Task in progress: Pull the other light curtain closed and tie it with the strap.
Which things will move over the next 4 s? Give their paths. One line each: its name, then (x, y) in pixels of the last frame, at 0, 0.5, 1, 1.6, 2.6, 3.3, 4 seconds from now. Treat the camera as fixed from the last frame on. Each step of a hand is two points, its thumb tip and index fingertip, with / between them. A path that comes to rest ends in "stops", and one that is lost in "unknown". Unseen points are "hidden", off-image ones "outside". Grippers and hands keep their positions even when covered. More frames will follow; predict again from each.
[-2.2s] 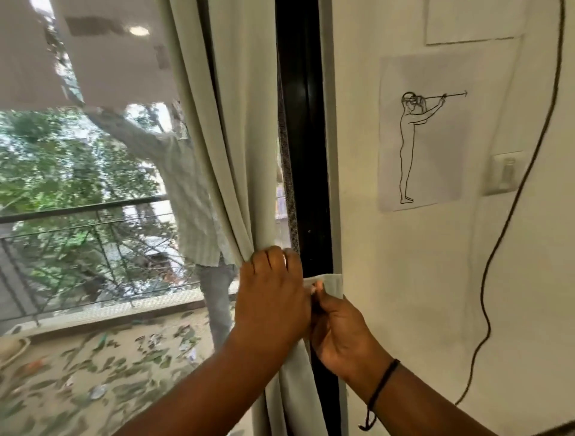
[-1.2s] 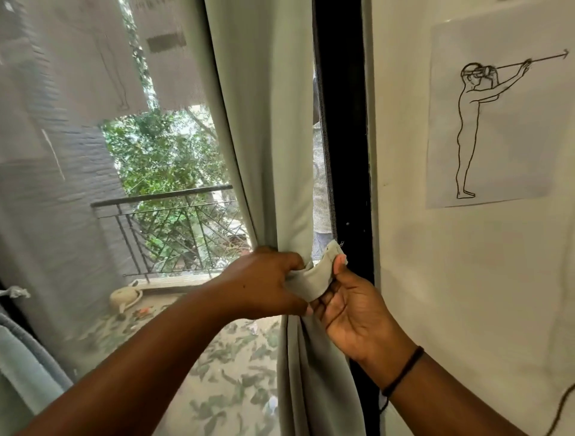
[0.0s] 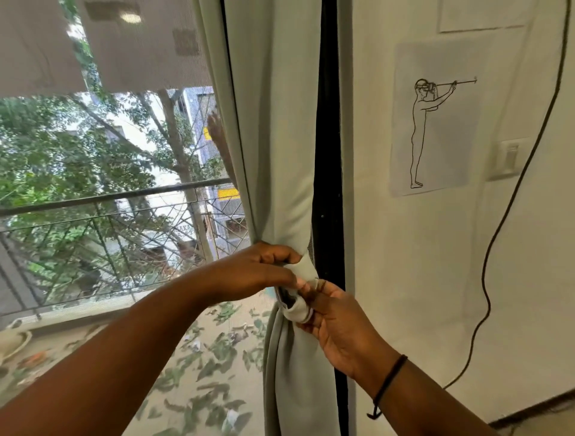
light grey-green curtain: (280, 211) (304, 205) (307, 202) (290, 204) (273, 216) (290, 222) (285, 224)
grey-green fabric curtain strap: (298, 292) (329, 279) (338, 268) (310, 268) (287, 286) (305, 289) (292, 284)
left hand: (304, 282)/(304, 263) (344, 254)/(340, 271) (350, 261)/(326, 280) (337, 271)/(332, 249) (307, 290)/(291, 274) (333, 297)/(292, 276) (327, 285)/(262, 250)
right hand: (300, 289)/(294, 286) (332, 280)/(325, 271) (348, 269)/(344, 257) (306, 248)/(291, 240) (304, 263)/(304, 267) (316, 272)/(316, 279) (298, 267)/(301, 266)

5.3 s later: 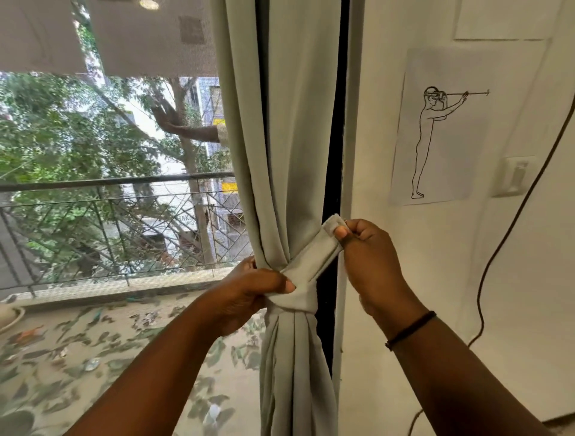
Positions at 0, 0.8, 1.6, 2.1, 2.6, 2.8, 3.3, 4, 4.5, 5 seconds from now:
light grey-green curtain: (287, 229) (248, 225) (220, 226) (230, 226) (223, 233) (228, 228) (271, 211) (231, 220) (212, 224) (227, 224)
grey-green fabric curtain strap: (304, 272) (269, 274) (200, 293) (201, 296) (211, 296) (230, 287) (286, 281) (240, 269) (197, 289) (224, 275)
left hand: (291, 297)/(305, 270) (291, 306)/(227, 262) (223, 309)/(197, 263) (231, 302)/(211, 252) (240, 306)/(225, 261) (257, 279)/(198, 230) (311, 263)/(261, 239) (245, 277)/(231, 238) (222, 277)/(203, 239) (240, 276)/(211, 248)
right hand: (337, 223)/(329, 231) (277, 263)/(270, 261) (188, 301)/(204, 297) (192, 300)/(204, 301) (239, 290)/(256, 292) (258, 285)/(263, 289) (261, 266)/(291, 280) (238, 264)/(270, 272) (167, 302)/(209, 323) (214, 284)/(252, 277)

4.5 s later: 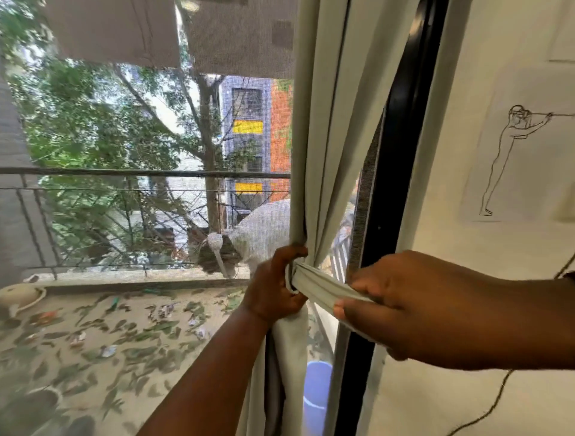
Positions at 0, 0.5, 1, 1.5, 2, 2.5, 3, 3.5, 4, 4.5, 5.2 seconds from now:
light grey-green curtain: (312, 225) (328, 225) (363, 230) (362, 229) (317, 249) (315, 299) (332, 316) (332, 327) (312, 325) (310, 348) (327, 351)
grey-green fabric curtain strap: (321, 288) (337, 277) (395, 292) (410, 310) (356, 329) stops
left hand: (313, 278)/(307, 239) (333, 278)/(317, 249) (380, 273)/(365, 278) (377, 273)/(366, 282) (335, 316)/(301, 282) (283, 373)/(270, 350) (315, 396)/(309, 391) (313, 409)/(281, 410) outside/(306, 425) (232, 421)/(230, 422) (286, 432)/outside
right hand: (324, 299)/(365, 324) (343, 285)/(370, 281) (416, 299)/(445, 309) (477, 332)/(500, 337) (333, 279)/(341, 267) (303, 354)/(319, 330) (326, 399)/(324, 373) (345, 400)/(339, 386) outside/(349, 387) (377, 400)/(367, 383) (383, 403)/(380, 392)

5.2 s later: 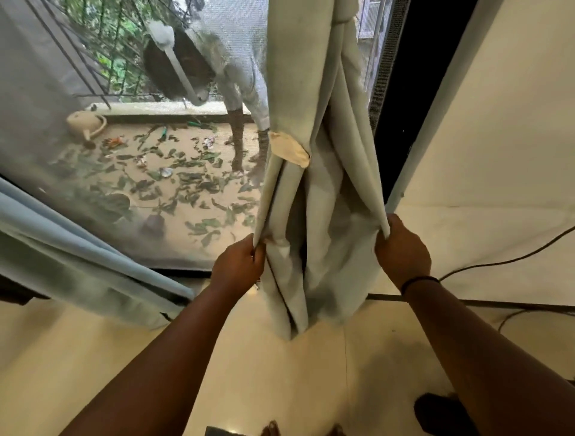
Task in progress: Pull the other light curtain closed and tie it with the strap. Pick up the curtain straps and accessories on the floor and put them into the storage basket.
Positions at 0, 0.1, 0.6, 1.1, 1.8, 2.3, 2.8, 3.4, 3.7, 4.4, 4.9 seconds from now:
light grey-green curtain: (323, 171) (324, 173) (357, 204) (398, 313) stops
small white cylinder: (207, 323) (207, 323) (207, 323) (207, 323) (207, 323) (207, 323) (207, 323) (206, 322) (208, 317) (227, 333) outside
small white cylinder: hidden hidden (253, 284) (253, 284) (253, 284) (253, 284) (253, 284) (250, 293) (248, 298) (255, 345) outside
left hand: (263, 239)/(260, 246) (280, 251)/(276, 254) (248, 333)/(246, 325) (136, 361)/(137, 350) (178, 330)/(176, 329) (197, 339)/(193, 341) (200, 324)/(198, 327) (210, 320)/(204, 327) (210, 319)/(204, 323) (230, 340)/(222, 338) outside
right hand: (380, 230)/(382, 220) (365, 242)/(372, 233) (296, 334)/(308, 328) (175, 351)/(189, 325) (237, 313)/(242, 302) (251, 313)/(253, 308) (253, 298)/(253, 294) (252, 287)/(253, 288) (249, 298)/(247, 292) (259, 349)/(256, 336) outside

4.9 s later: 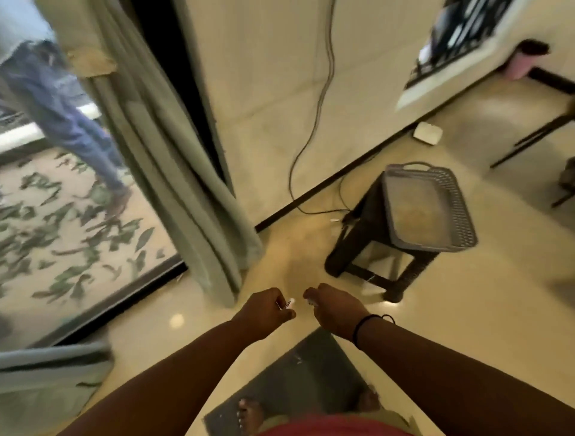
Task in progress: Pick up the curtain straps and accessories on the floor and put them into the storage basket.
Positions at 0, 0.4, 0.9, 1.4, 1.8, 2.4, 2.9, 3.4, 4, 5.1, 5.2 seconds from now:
light grey-green curtain: (162, 166) (162, 166) (162, 166) (162, 166) (162, 166) (162, 166) (162, 166) (162, 166) (162, 166) (278, 246) (283, 249)
small white cylinder: (290, 304) (445, 287) (446, 245) (418, 216) (418, 228) (420, 238) hidden hidden hidden hidden hidden
small white cylinder: (311, 302) (491, 298) (514, 264) (468, 237) (436, 234) (428, 239) (431, 232) stops
left hand: (296, 311)/(283, 309) (450, 297)/(437, 291) (448, 250)/(442, 248) (421, 217)/(410, 218) (417, 226)/(413, 225) (419, 230)/(411, 227) (350, 239)/(334, 235) (180, 310)/(164, 313) (144, 292)/(136, 294) (161, 285)/(158, 286) (162, 287)/(159, 288)
right hand: (313, 303)/(302, 293) (490, 297)/(476, 288) (518, 265)/(500, 255) (468, 239)/(461, 233) (441, 236)/(433, 234) (430, 235)/(430, 236) (386, 223)/(382, 213) (217, 281)/(203, 262) (163, 265)/(155, 263) unknown

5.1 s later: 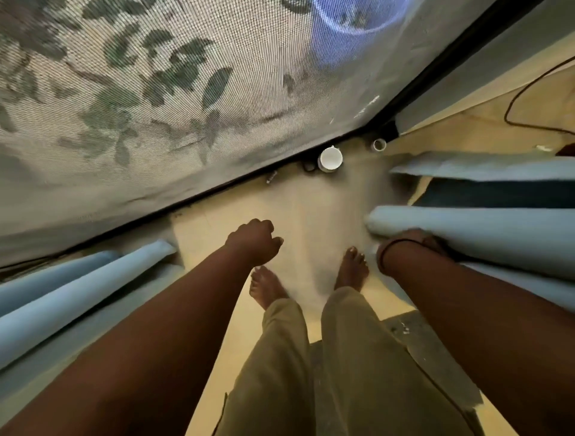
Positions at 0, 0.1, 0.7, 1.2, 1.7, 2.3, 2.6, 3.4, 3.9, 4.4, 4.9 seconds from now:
light grey-green curtain: (496, 219) (500, 219) (423, 136) stops
small white cylinder: (271, 177) (271, 177) (271, 177) (274, 177) (280, 188) (308, 312) (446, 431) hidden outside outside outside
small white cylinder: hidden hidden hidden hidden (342, 176) (344, 313) (493, 432) hidden outside outside outside
left hand: (281, 237)/(269, 226) (279, 235)/(268, 226) (272, 198)/(262, 193) (278, 179)/(268, 184) (281, 193)/(273, 196) (305, 325)/(291, 322) outside/(394, 433) unknown

